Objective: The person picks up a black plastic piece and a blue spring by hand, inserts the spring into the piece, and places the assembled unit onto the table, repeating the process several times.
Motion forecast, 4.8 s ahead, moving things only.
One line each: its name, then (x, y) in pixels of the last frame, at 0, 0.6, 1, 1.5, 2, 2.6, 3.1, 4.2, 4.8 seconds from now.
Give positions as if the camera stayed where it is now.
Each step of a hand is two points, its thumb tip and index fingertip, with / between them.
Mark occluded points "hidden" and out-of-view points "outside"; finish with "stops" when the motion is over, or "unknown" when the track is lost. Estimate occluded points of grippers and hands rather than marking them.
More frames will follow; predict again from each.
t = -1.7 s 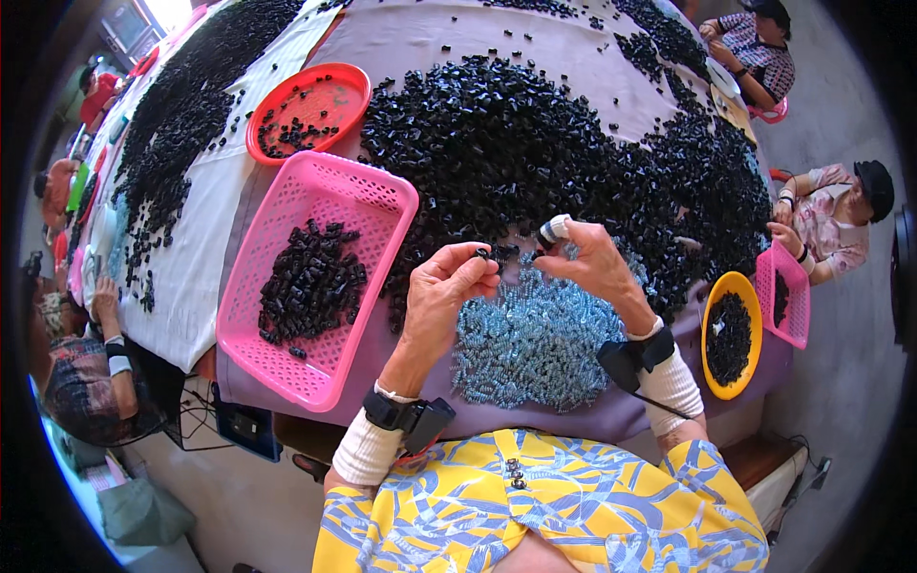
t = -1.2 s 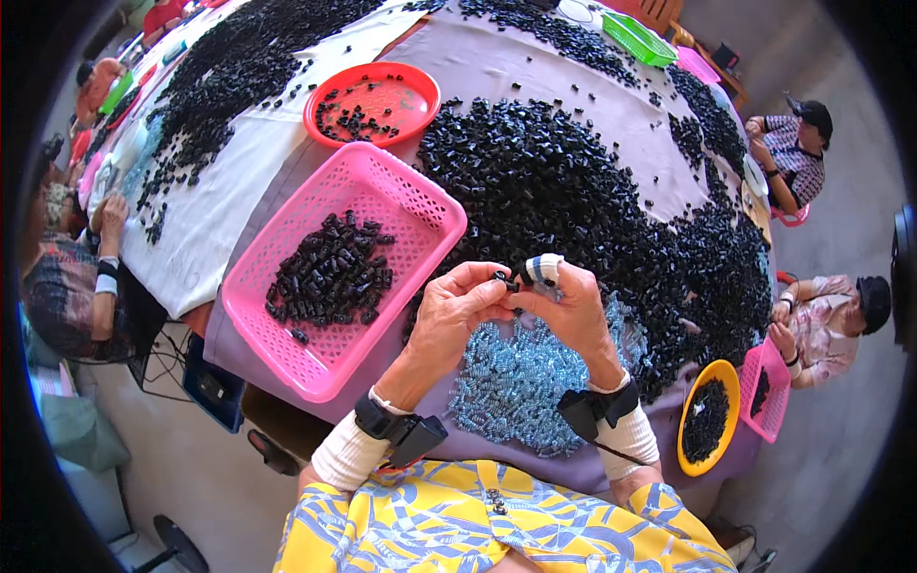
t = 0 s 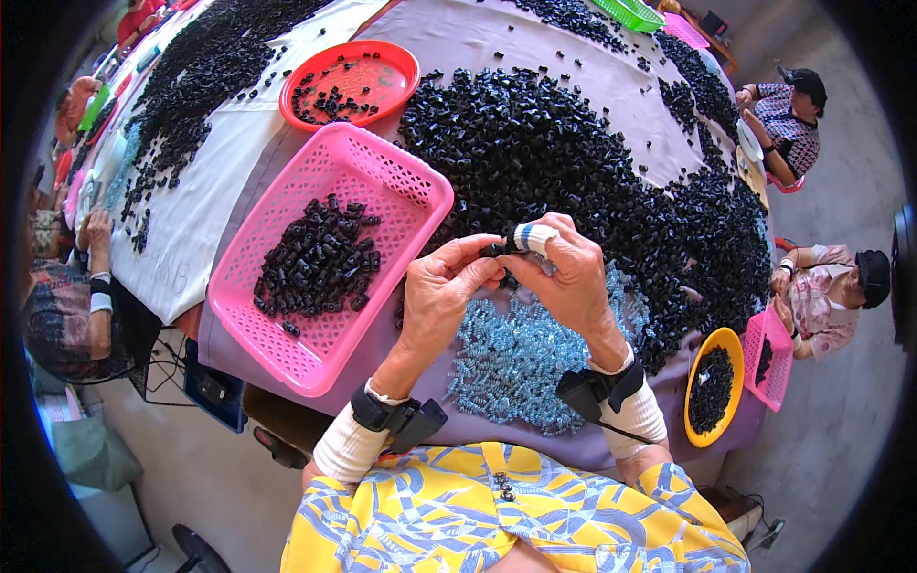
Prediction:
black plastic clip piece: (490, 251) (497, 252) (496, 255) (495, 265) (500, 265) (503, 272) (444, 231) hidden hidden
black plastic clip piece: hidden hidden hidden hidden hidden hidden hidden (515, 264) (494, 263)
left hand: (493, 260)/(497, 238) (492, 265)/(495, 241) (490, 268)/(493, 245) (488, 278)/(497, 256) (493, 272)/(498, 258) (479, 259)/(501, 275) (438, 236)/(467, 238) (503, 254)/(512, 254) (483, 262)/(496, 253)
right hand: (509, 259)/(518, 240) (516, 263)/(519, 250) (510, 269)/(514, 261) (507, 280)/(517, 271) (499, 282)/(513, 269) (498, 282)/(518, 274) (541, 254)/(553, 237) (546, 251)/(551, 243) (539, 265)/(545, 263)

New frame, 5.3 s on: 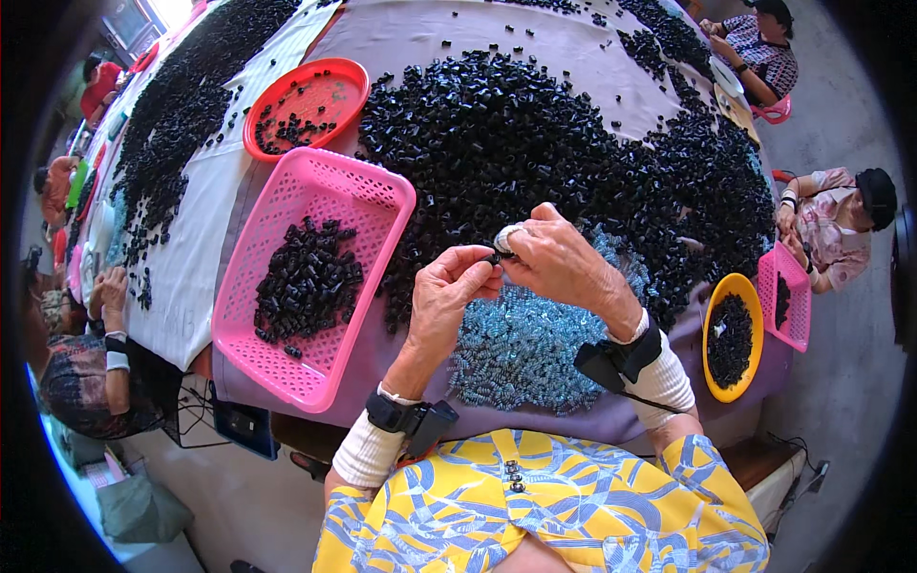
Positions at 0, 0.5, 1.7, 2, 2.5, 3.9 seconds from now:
black plastic clip piece: (493, 259) (494, 261) (474, 251) (483, 257) (469, 256) (482, 247)
small blue spring: (500, 255) (497, 258) (476, 250) (483, 256) (470, 254) hidden
left hand: (484, 262)/(488, 252) (486, 266)/(491, 255) (467, 254)/(474, 242) (478, 259)/(482, 252) (462, 260)/(466, 251) (474, 252)/(478, 243)
right hand: (505, 264)/(518, 258) (508, 261)/(506, 248) (527, 256)/(523, 251) (512, 257)/(511, 246) (531, 242)/(531, 236) (497, 262)/(509, 256)

